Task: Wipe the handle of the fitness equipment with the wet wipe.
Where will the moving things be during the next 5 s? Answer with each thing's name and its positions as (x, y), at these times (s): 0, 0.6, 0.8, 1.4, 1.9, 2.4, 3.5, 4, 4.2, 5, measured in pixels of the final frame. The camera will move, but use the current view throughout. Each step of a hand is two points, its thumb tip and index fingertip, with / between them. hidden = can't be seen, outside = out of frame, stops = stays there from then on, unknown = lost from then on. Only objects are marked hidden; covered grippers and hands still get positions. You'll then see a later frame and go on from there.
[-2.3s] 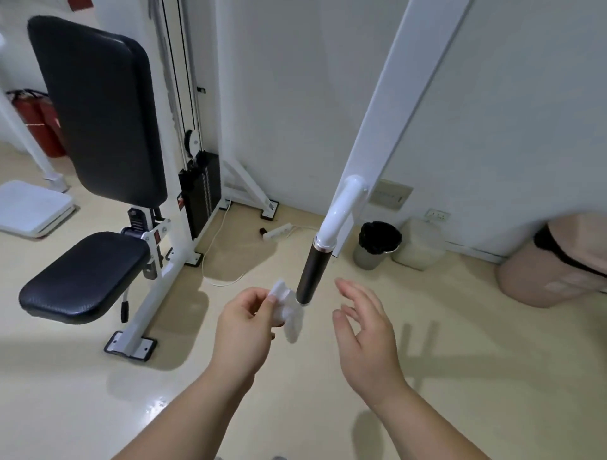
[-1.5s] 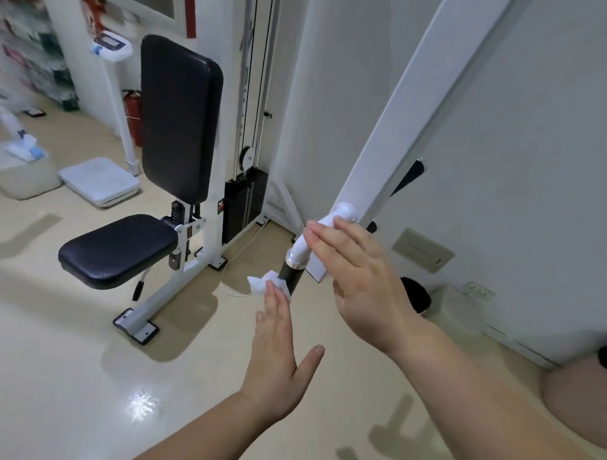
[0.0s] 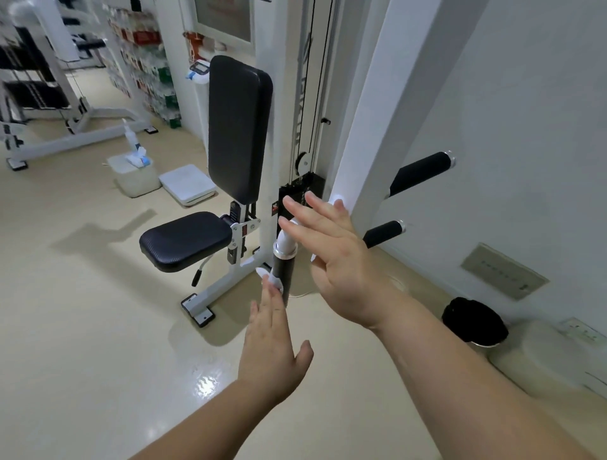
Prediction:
white wet wipe: (269, 278) (295, 353) (318, 361) (291, 277) (292, 268) (277, 295) (284, 307) (274, 307) (267, 291) (291, 298)
left hand: (308, 337)/(267, 282) (283, 400)/(299, 341) (282, 404)/(325, 357) (267, 321)/(281, 250) (239, 302)/(284, 251) (222, 290)/(279, 251) (222, 300)/(282, 263) (223, 307)/(275, 266) (238, 304)/(258, 282) (273, 319)/(298, 294)
right hand: (320, 247)/(283, 218) (302, 356)/(292, 349) (311, 363)/(295, 369) (295, 300)/(297, 265) (248, 314)/(290, 268) (245, 327)/(288, 287) (257, 336)/(295, 295) (256, 339)/(292, 301) (233, 334)/(262, 290) (278, 344)/(313, 277)

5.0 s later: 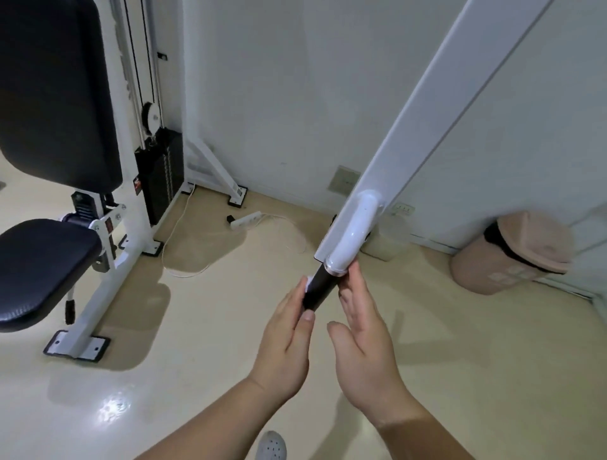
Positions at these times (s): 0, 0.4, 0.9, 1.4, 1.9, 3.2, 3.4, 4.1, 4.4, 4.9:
white wet wipe: (308, 283) (296, 286) (292, 270) (282, 292) (429, 287) (369, 172) (345, 181) (331, 175) (322, 175) (315, 198)
left hand: (307, 310)/(306, 276) (307, 330)/(296, 279) (306, 330)/(302, 271) (274, 334)/(285, 293) (413, 332)/(438, 284) (376, 234)/(371, 226) (372, 229)/(367, 231) (345, 235)/(334, 215) (340, 233)/(330, 221) (350, 238)/(340, 229)
right hand: (335, 328)/(346, 257) (337, 329)/(340, 255) (324, 315)/(323, 247) (328, 311)/(323, 245) (422, 297)/(411, 293) (379, 182)/(366, 169) (361, 209)/(339, 188) (343, 211)/(326, 180) (337, 200)/(319, 171) (334, 236)/(317, 205)

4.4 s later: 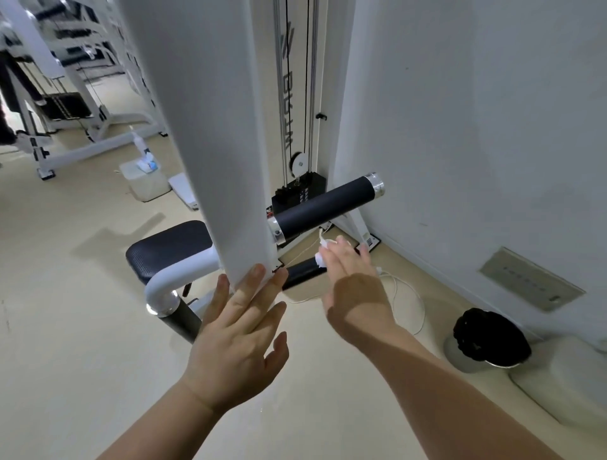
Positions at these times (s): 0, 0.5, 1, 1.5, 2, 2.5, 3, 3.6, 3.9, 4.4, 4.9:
white wet wipe: (324, 249) (296, 272) (297, 279) (323, 278) (325, 295) (346, 262) (334, 257) (280, 259) (334, 250) (300, 267) (287, 267)
left hand: (278, 326)/(276, 306) (284, 338)/(283, 322) (291, 347)/(289, 328) (279, 339)/(291, 315) (270, 352)/(276, 331) (258, 327)/(262, 319) (249, 313)/(249, 315) (257, 313)/(260, 313) (259, 319)/(261, 319) (273, 318)/(279, 314) (273, 319)/(278, 318)
right hand: (336, 285)/(321, 244) (308, 327)/(287, 281) (321, 327)/(300, 281) (336, 325)/(327, 275) (299, 338)/(316, 297) (302, 285)/(334, 255) (289, 271)/(327, 253) (264, 301)/(271, 267) (332, 300)/(332, 256) (308, 327)/(298, 275) (296, 327)/(280, 276)

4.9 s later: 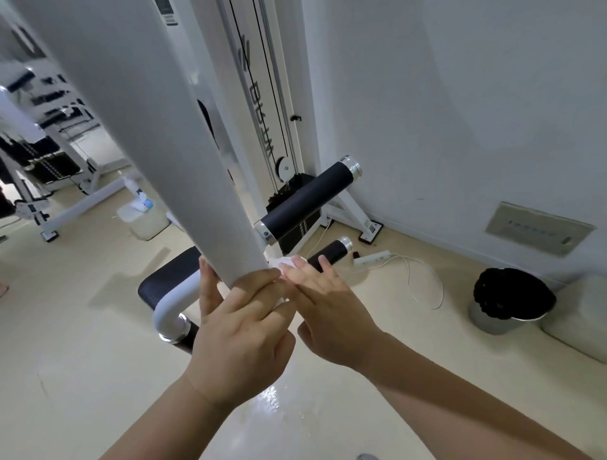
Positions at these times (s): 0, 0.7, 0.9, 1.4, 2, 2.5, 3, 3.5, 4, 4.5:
white wet wipe: (284, 263) (300, 301) (286, 365) (122, 435) (122, 267) (219, 250) (275, 244) (318, 244) (344, 270) (352, 281)
left hand: (276, 311)/(281, 310) (200, 377)/(216, 373) (183, 403)/(201, 401) (104, 438)/(120, 429) (132, 275)/(119, 258) (222, 246)/(219, 250) (279, 242)/(269, 251) (324, 235)/(331, 236) (296, 290)/(323, 299) (316, 285)/(333, 304)
right hand: (306, 318)/(278, 272) (304, 323)/(295, 295) (304, 392)/(297, 366) (132, 451)/(148, 432) (106, 279)/(129, 258) (184, 277)/(204, 273) (231, 271)/(248, 264) (244, 295)/(259, 280) (241, 310)/(245, 287) (239, 308)/(257, 291)

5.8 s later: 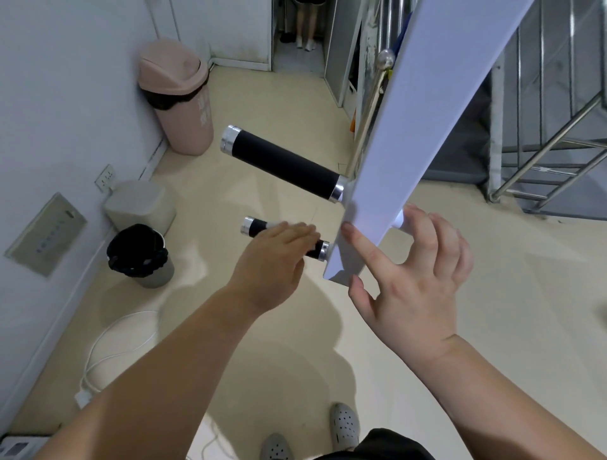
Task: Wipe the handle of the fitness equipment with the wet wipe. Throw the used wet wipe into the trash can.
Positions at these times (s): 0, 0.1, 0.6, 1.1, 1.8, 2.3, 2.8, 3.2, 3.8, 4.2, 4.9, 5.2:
white wet wipe: (273, 226) (271, 218) (250, 154) (271, 173) (282, 173) (306, 174) (305, 173) (282, 143) (308, 231) (227, 311) outside outside
left hand: (294, 252)/(311, 236) (293, 249)/(308, 240) (293, 177)/(313, 146) (316, 230)/(324, 179) (321, 231)/(335, 173) (351, 215)/(296, 181) (336, 171)/(308, 141) (326, 168)/(292, 131) (315, 243)/(291, 225) (226, 315)/(212, 304) outside outside
right hand: (361, 262)/(353, 220) (360, 265)/(351, 224) (343, 269)/(345, 217) (352, 264)/(346, 218) (353, 264)/(353, 210) (354, 293)/(352, 229) (368, 312)/(356, 247) (369, 310)/(356, 244) (366, 312)/(356, 267) (292, 366)/(268, 347) outside outside

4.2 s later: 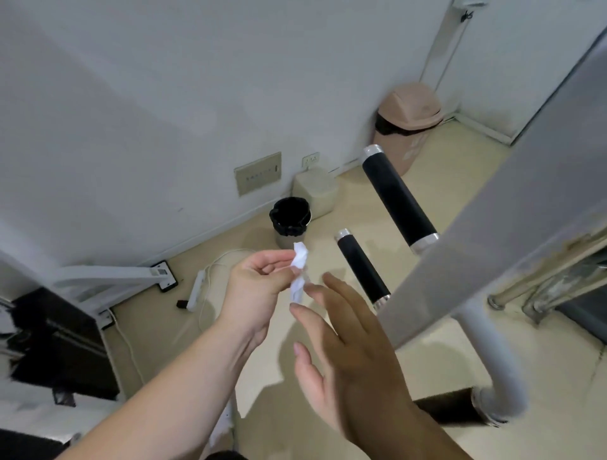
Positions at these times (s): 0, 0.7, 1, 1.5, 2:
white wet wipe: (299, 270) (187, 174) (190, 154) (228, 125) (275, 127)
left hand: (296, 272)/(294, 258) (185, 173)/(188, 162) (188, 154)/(191, 145) (228, 122)/(225, 121) (254, 115)/(256, 116)
right hand: (303, 336)/(299, 306) (182, 187)/(190, 163) (194, 158)/(193, 156) (229, 124)/(227, 124) (275, 129)/(276, 125)

